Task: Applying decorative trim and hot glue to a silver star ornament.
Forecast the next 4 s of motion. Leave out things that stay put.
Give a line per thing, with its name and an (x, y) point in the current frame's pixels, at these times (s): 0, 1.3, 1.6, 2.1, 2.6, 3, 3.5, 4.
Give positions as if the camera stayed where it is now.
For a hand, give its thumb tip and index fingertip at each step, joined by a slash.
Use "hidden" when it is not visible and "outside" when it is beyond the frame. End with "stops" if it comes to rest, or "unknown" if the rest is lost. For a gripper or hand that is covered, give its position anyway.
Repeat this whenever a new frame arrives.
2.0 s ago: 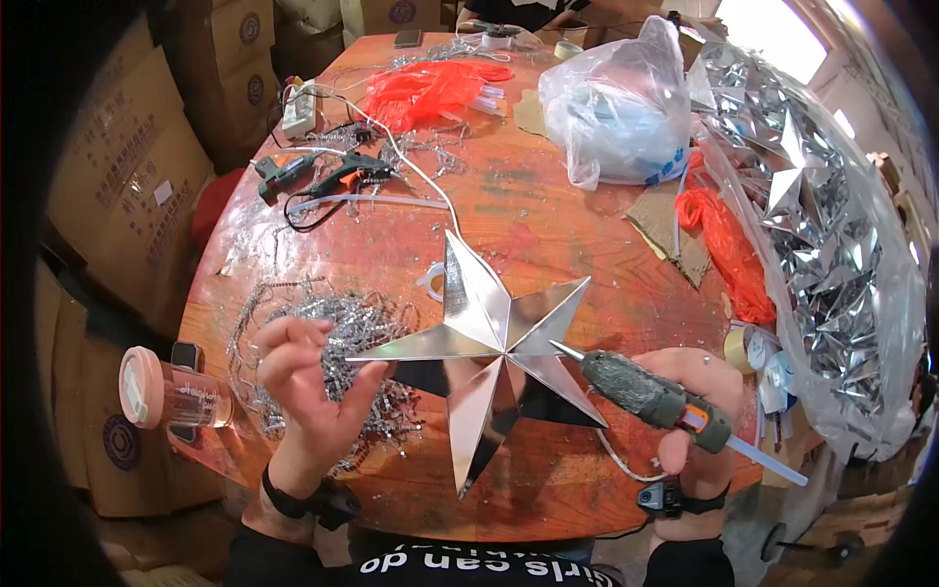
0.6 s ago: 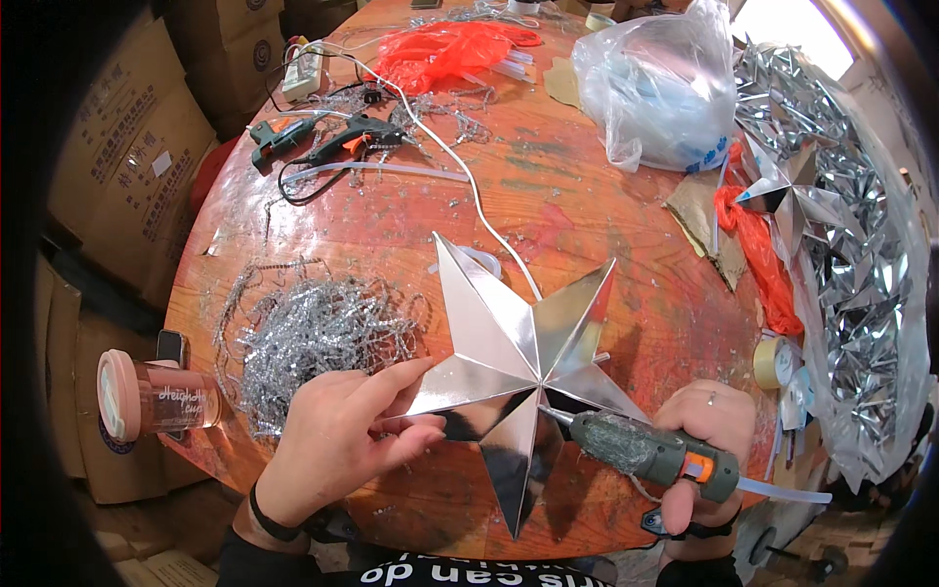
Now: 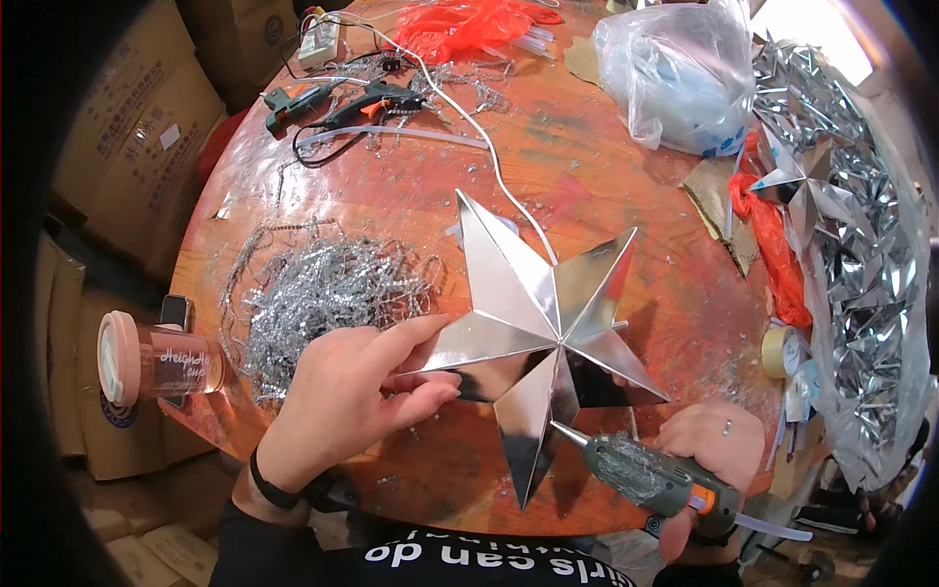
large silver star ornament: (559, 343) (565, 353) (569, 363) stops
dark green hot glue gun: (657, 480) (781, 415) (751, 405) (709, 414) stops
silver beaded trim strand: hidden hidden hidden hidden hidden (706, 534) (670, 434) (649, 520)
left hand: (444, 391)/(442, 323) (428, 377)/(438, 328) (353, 370)/(359, 337) (285, 256)/(276, 266) (826, 512)/(862, 417) (622, 556)/(687, 509) (471, 385)/(491, 382) (533, 424)/(557, 413)
right hand: (642, 564)/(669, 458) (765, 447)/(774, 406) (739, 437)/(760, 413) (762, 474)/(784, 430) unknown

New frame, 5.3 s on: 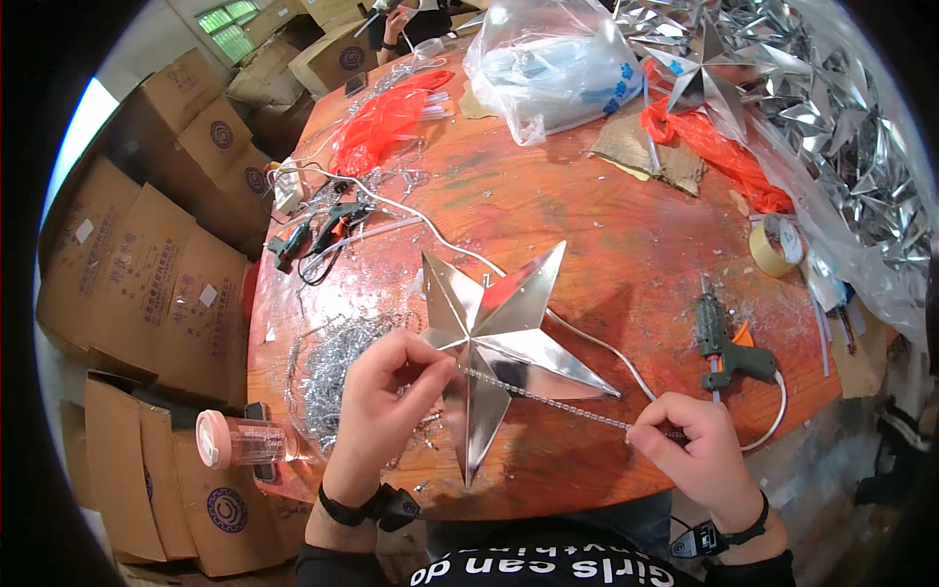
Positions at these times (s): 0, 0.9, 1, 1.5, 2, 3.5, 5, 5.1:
dark green hot glue gun: (719, 342) (719, 342) (719, 342) (719, 342) (719, 342) (558, 379) (580, 510) (598, 509)
silver beaded trim strand: (543, 399) (549, 374) (544, 375) (543, 376) (541, 376) (547, 317) stops
left hand: (444, 368)/(440, 367) (460, 341)/(452, 337) (457, 342)/(448, 337) (458, 336)/(447, 334) (458, 334)/(449, 332) (437, 421)/(425, 355) stops
right hand: (631, 434)/(637, 436) (633, 407)/(644, 411) (631, 408)/(641, 412) (627, 407)/(633, 415) (621, 406)/(626, 414) (564, 472)/(587, 363) (619, 515)/(615, 485) (625, 548)/(634, 477)

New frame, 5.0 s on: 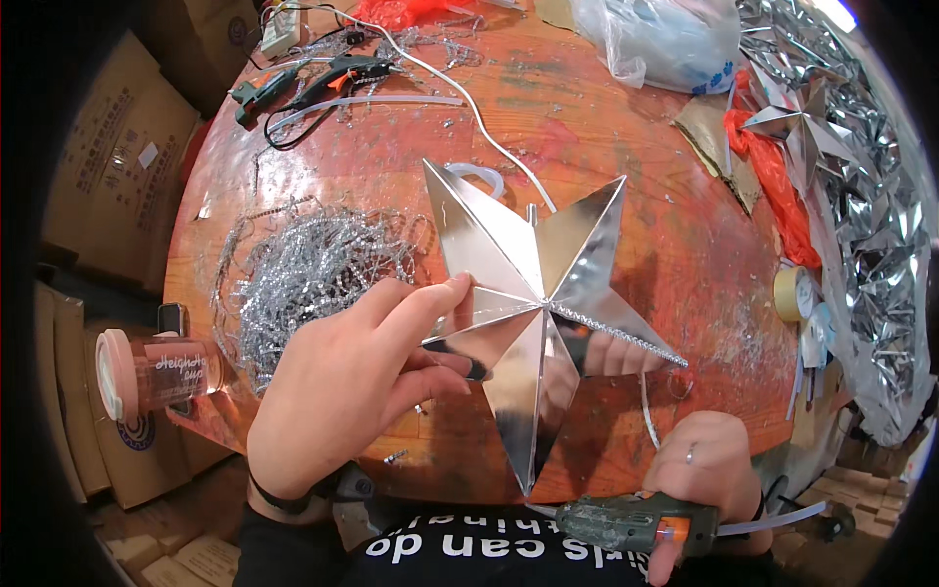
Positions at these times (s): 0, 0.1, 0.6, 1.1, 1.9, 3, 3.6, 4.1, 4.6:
large silver star ornament: (544, 305) (551, 301) (574, 303) stops
dark green hot glue gun: (634, 522) (661, 526) (738, 353) (730, 357) stops
silver beaded trim strand: hidden hidden hidden hidden (707, 366) (590, 399) (596, 397) (590, 404) (583, 396)
left hand: (458, 386)/(460, 293) (466, 382)/(466, 290) (384, 335)/(380, 312) (77, 239)/(88, 232) (719, 501)/(798, 324) (499, 332)/(532, 307) (537, 301)/(540, 278) (532, 303)/(538, 274) (533, 293)/(540, 270)
right hand: (655, 524)/(656, 494) (663, 559)/(677, 489) (738, 384)/(757, 351) (780, 400)/(790, 375) outside/(562, 382) (665, 461)/(656, 458) (651, 485)/(646, 482) (636, 494)/(630, 489) (632, 479)/(620, 481)

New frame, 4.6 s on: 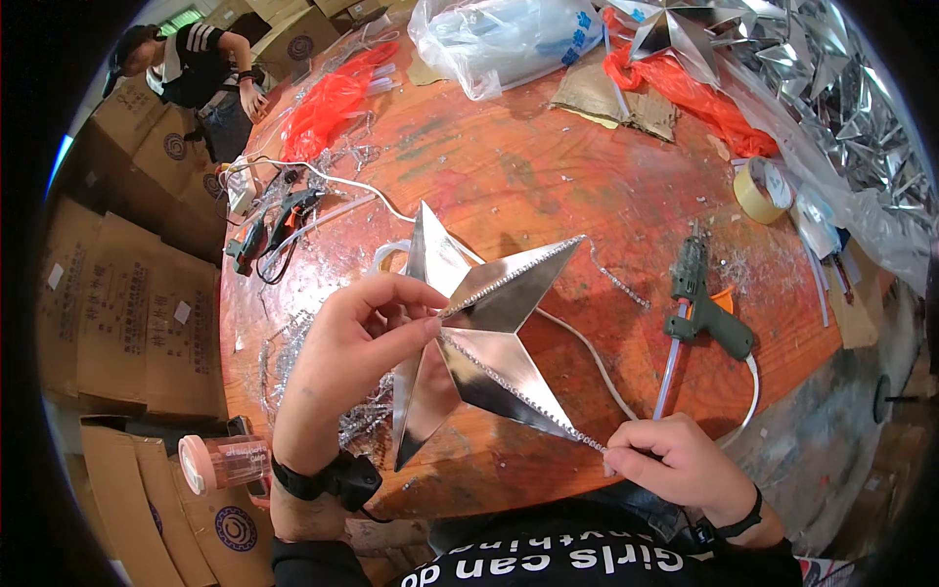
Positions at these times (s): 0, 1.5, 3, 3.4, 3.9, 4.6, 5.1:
dark green hot glue gun: (693, 293) (693, 293) (551, 382) (686, 320) (854, 243) (893, 245) (871, 263)
silver beaded trim strand: (516, 393) (506, 385) (461, 346) stops
left hand: (430, 326)/(433, 306) (433, 323)/(443, 301) (319, 393)/(316, 380) (311, 392)/(302, 377) (268, 575)/(261, 586) (266, 551)/(252, 553) (276, 546)/(263, 542)
right hand: (609, 459)/(608, 464) (587, 448)/(600, 451) (588, 509)/(597, 349) (734, 367)/(689, 283) (864, 322)/(765, 225) (905, 336)/(793, 214) (905, 328)/(792, 216)

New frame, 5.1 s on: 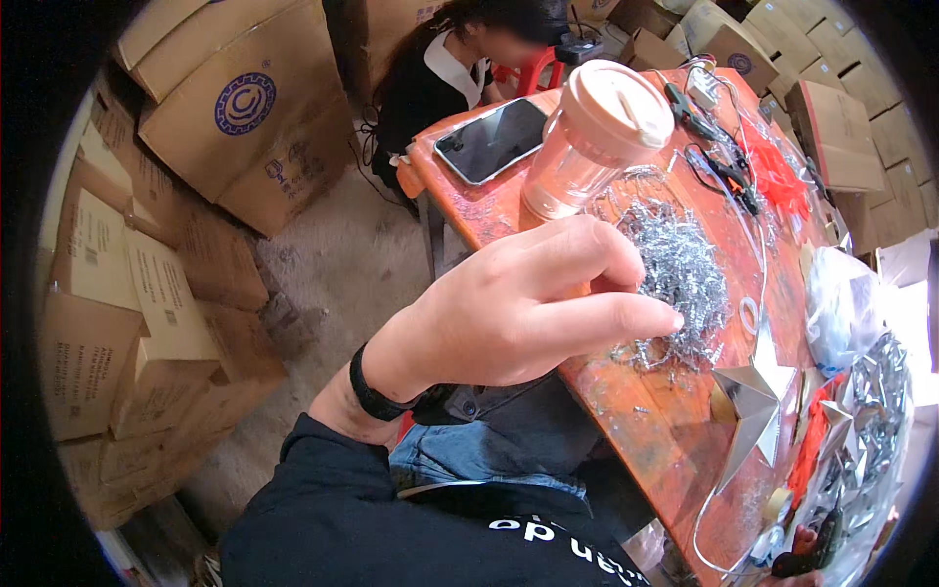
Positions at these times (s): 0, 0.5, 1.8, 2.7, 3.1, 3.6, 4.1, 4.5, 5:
dark green hot glue gun: (819, 546) (801, 551) (794, 465) (779, 477) (777, 488) (752, 517) (730, 536) (780, 512) (735, 504)
left hand: (611, 322)/(662, 323) (634, 335)/(679, 336) (686, 393)/(704, 352) (688, 398)/(704, 353) (686, 394)/(705, 351) (685, 379)/(711, 346) (686, 372)/(708, 344) (694, 397)/(696, 376) (700, 281)/(699, 264)
right hand: (816, 566)/(809, 516) outside/(795, 537) (777, 510)/(782, 462) (759, 510)/(776, 473) (756, 527)/(770, 483) (742, 533)/(751, 515) (718, 553)/(737, 528) (760, 517)/(773, 516) (722, 531)/(741, 513)

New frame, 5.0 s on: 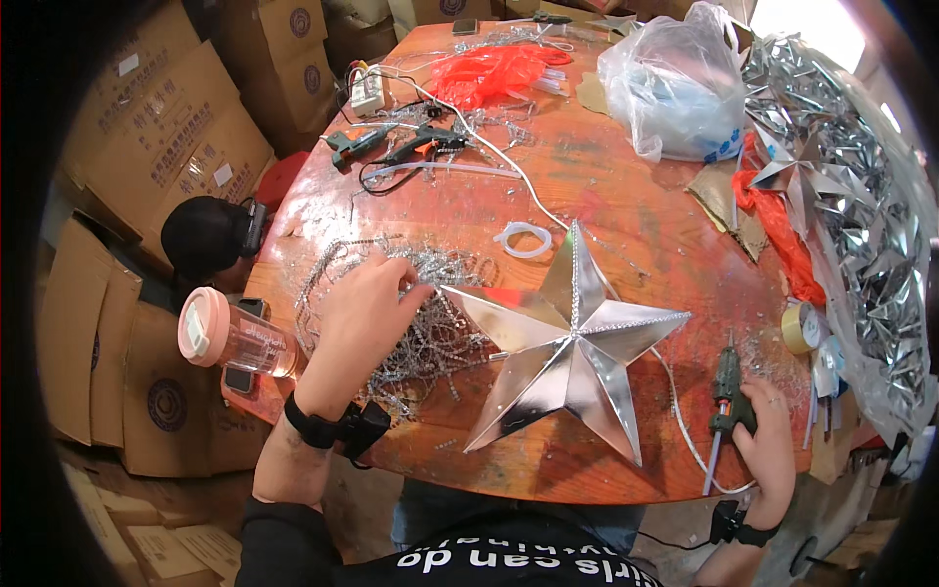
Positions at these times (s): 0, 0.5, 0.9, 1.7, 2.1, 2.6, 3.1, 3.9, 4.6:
silver beaded trim strand: hidden (367, 59) (710, 447) (611, 413) (613, 414) (608, 412) (603, 413) (599, 411) (595, 406)
left hand: (418, 290)/(406, 278) (389, 65)/(364, 91) (679, 446)/(685, 423) (554, 355)/(544, 359) (564, 338)/(549, 332) (558, 332)/(550, 322) stops
right hand: (742, 428)/(748, 394) (780, 429)/(795, 371) (725, 443)/(667, 452) (664, 470)/(654, 476) (649, 489)/(646, 487) (645, 491)/(642, 489) (638, 495)/(634, 496) (634, 487)/(630, 488) (623, 480)/(625, 484)

